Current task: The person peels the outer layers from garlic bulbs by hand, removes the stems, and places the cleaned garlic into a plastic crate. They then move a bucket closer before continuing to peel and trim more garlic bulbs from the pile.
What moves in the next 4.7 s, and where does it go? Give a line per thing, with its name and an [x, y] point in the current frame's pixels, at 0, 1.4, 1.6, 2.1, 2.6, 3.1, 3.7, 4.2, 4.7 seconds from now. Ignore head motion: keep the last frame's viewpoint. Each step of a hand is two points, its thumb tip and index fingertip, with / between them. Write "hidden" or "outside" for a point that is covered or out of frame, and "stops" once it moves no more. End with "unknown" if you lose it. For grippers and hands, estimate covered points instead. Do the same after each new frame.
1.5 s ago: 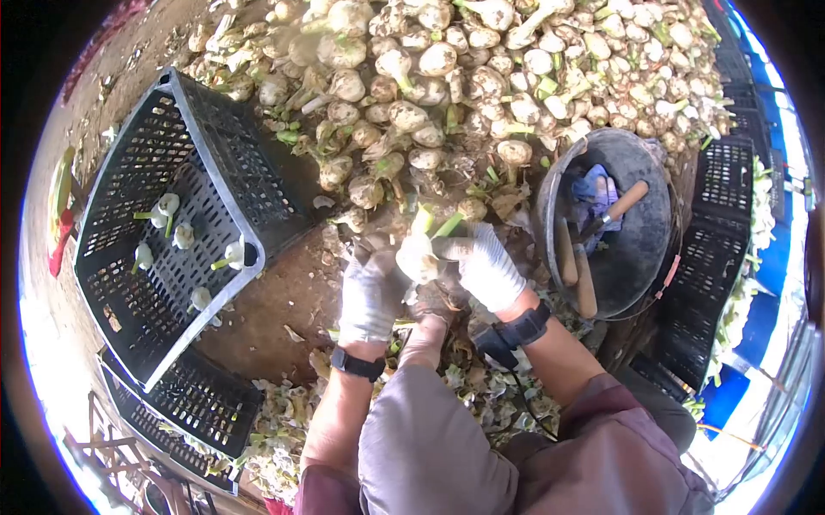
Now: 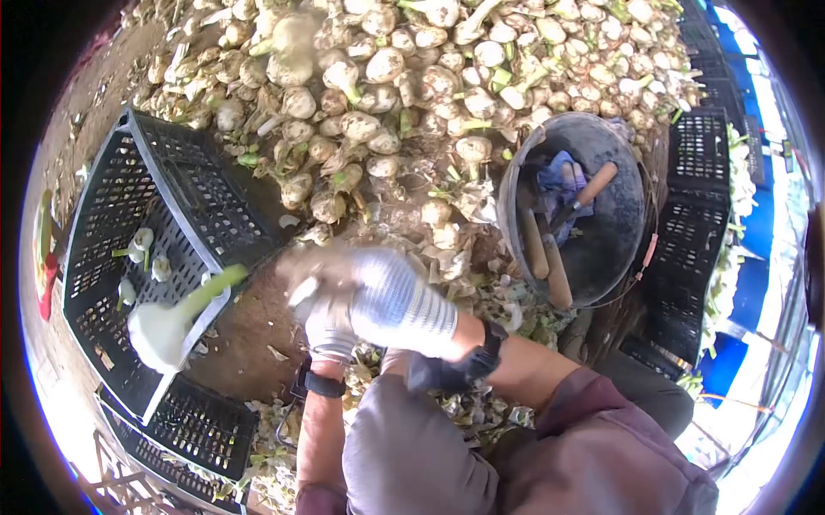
white garlic bulb with long green stem: [160, 335] [179, 272] stops
garlic bulb with short green stem: [437, 212] [383, 268] [385, 272] [377, 273] [373, 278] [360, 284] [369, 269] [385, 272] [391, 242]
left hand: [339, 312]/[333, 303] [394, 286]/[383, 253] [396, 290]/[385, 262] [372, 282]/[361, 253] [344, 261]/[362, 257] [344, 277]/[366, 269] [390, 279]/[353, 238] [336, 280]/[319, 242] [371, 305]/[369, 293]
right hand: [332, 288]/[311, 265] [399, 246]/[395, 228] [400, 249]/[395, 229] [398, 261]/[385, 223] [402, 269]/[393, 257] [392, 272]/[385, 274] [388, 257]/[382, 245] [416, 260]/[409, 253] [427, 238]/[417, 230]

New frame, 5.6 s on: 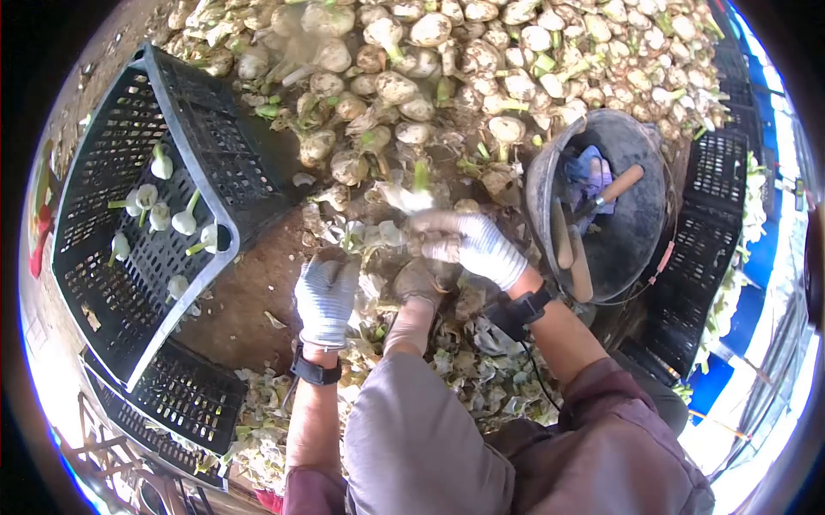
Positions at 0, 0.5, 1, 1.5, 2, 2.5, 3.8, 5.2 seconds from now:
small brownish garlic bulb: [467, 209] [452, 216] [407, 230] [417, 239] [399, 227] [396, 242] hidden hidden
left hand: [352, 266]/[350, 260] [399, 250]/[394, 225] [410, 245]/[396, 211] [425, 257]/[413, 226] [406, 245]/[383, 214] [416, 261]/[392, 232] [173, 434]/[163, 418] [465, 353]/[480, 334]
right hand: [434, 233]/[432, 221] [465, 228]/[457, 198] [431, 223]/[441, 186] [434, 227]/[437, 194] [431, 236]/[420, 216] [423, 239]/[416, 227] [438, 280]/[424, 262] [492, 278]/[483, 251]

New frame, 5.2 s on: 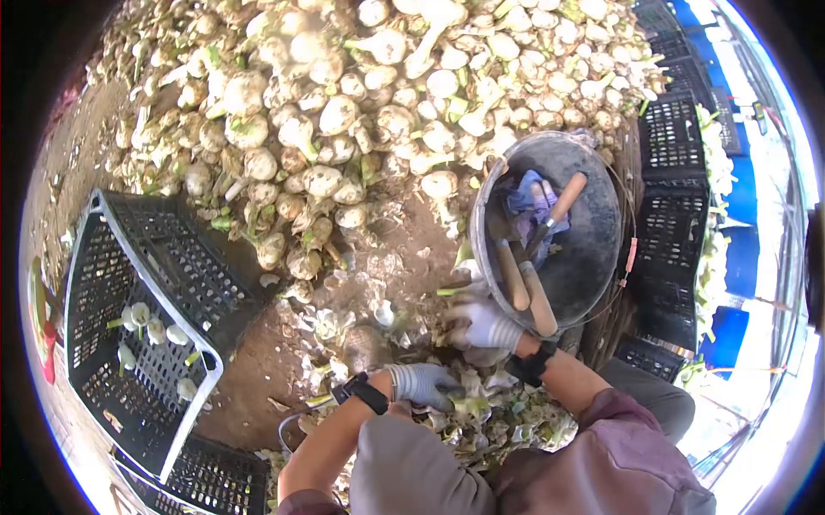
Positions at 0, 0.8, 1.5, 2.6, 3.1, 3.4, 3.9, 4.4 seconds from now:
large garlic bulb with green stem: [440, 184] [444, 200] [445, 284] [417, 312] [413, 333] [417, 346] [432, 338] [451, 288]
dark bucket holding knives and cloth: [548, 233] [591, 218] stops
left hand: [449, 404]/[462, 382] [449, 227]/[443, 189] [453, 307]/[439, 258] [434, 329]/[406, 287] [415, 330]/[410, 307] [394, 319]/[434, 336] [404, 315]/[395, 304] [395, 361]/[396, 349]
right hand: [459, 330]/[444, 308] [529, 288]/[524, 274] [465, 269]/[466, 246] [451, 298]/[450, 274] [445, 323]/[438, 315] [441, 303]/[430, 285] [455, 313]/[445, 295] [487, 267]/[480, 269]

